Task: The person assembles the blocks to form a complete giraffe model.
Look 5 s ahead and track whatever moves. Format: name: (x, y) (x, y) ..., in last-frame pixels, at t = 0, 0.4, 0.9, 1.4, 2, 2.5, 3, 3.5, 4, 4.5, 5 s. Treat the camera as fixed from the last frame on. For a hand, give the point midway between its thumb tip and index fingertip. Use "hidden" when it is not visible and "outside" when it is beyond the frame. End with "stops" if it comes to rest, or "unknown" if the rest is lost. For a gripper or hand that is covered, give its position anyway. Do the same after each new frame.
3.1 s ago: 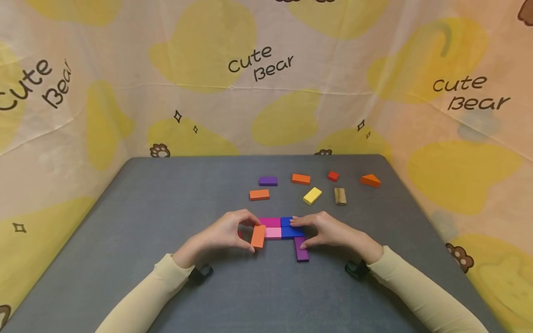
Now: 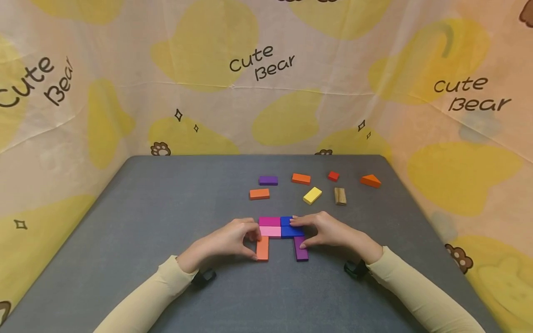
pink square block: hidden hidden (235, 236) (235, 236) (236, 236) (250, 250) (261, 262) (262, 266) stops
left hand: (255, 251) (255, 250) (235, 229) (230, 237) (229, 237) (243, 252) (253, 263) (255, 267) (252, 269) stops

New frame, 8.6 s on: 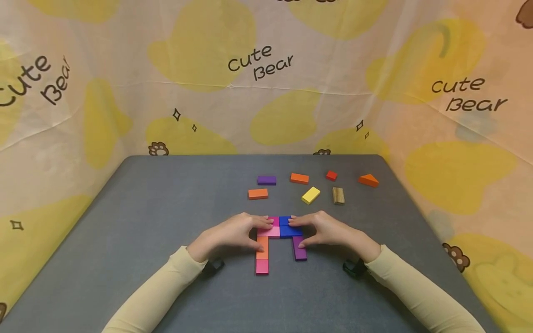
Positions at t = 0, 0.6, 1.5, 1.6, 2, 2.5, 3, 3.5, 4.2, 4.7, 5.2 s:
green square block: hidden hidden (358, 240) (358, 240) (358, 240) (344, 239) (318, 250) (306, 260) (305, 265) stops
right hand: (290, 236) (290, 236) (355, 236) (357, 239) (357, 242) (344, 243) (317, 253) (305, 263) (304, 268) (311, 268) (309, 269)

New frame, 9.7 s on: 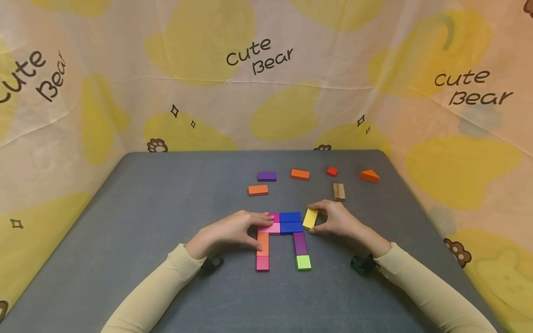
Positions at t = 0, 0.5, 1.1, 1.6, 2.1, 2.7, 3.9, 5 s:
brown wood-grain block: (339, 191) (339, 191) (339, 191) (339, 191) (338, 191) (338, 192) (325, 192) (314, 202)
right hand: (306, 220) (306, 220) (324, 197) (336, 188) (337, 191) (337, 193) (323, 195) (313, 202)

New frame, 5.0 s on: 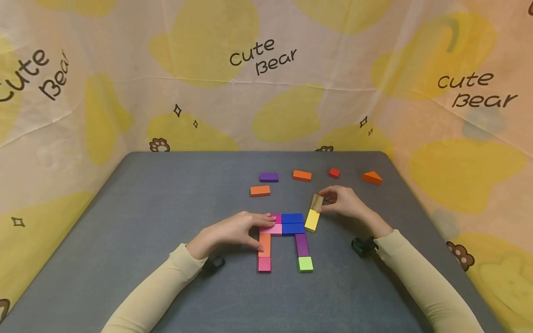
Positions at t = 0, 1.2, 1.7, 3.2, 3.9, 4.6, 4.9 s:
right hand: (315, 203) (315, 203) (316, 200) (303, 176) (300, 182) stops

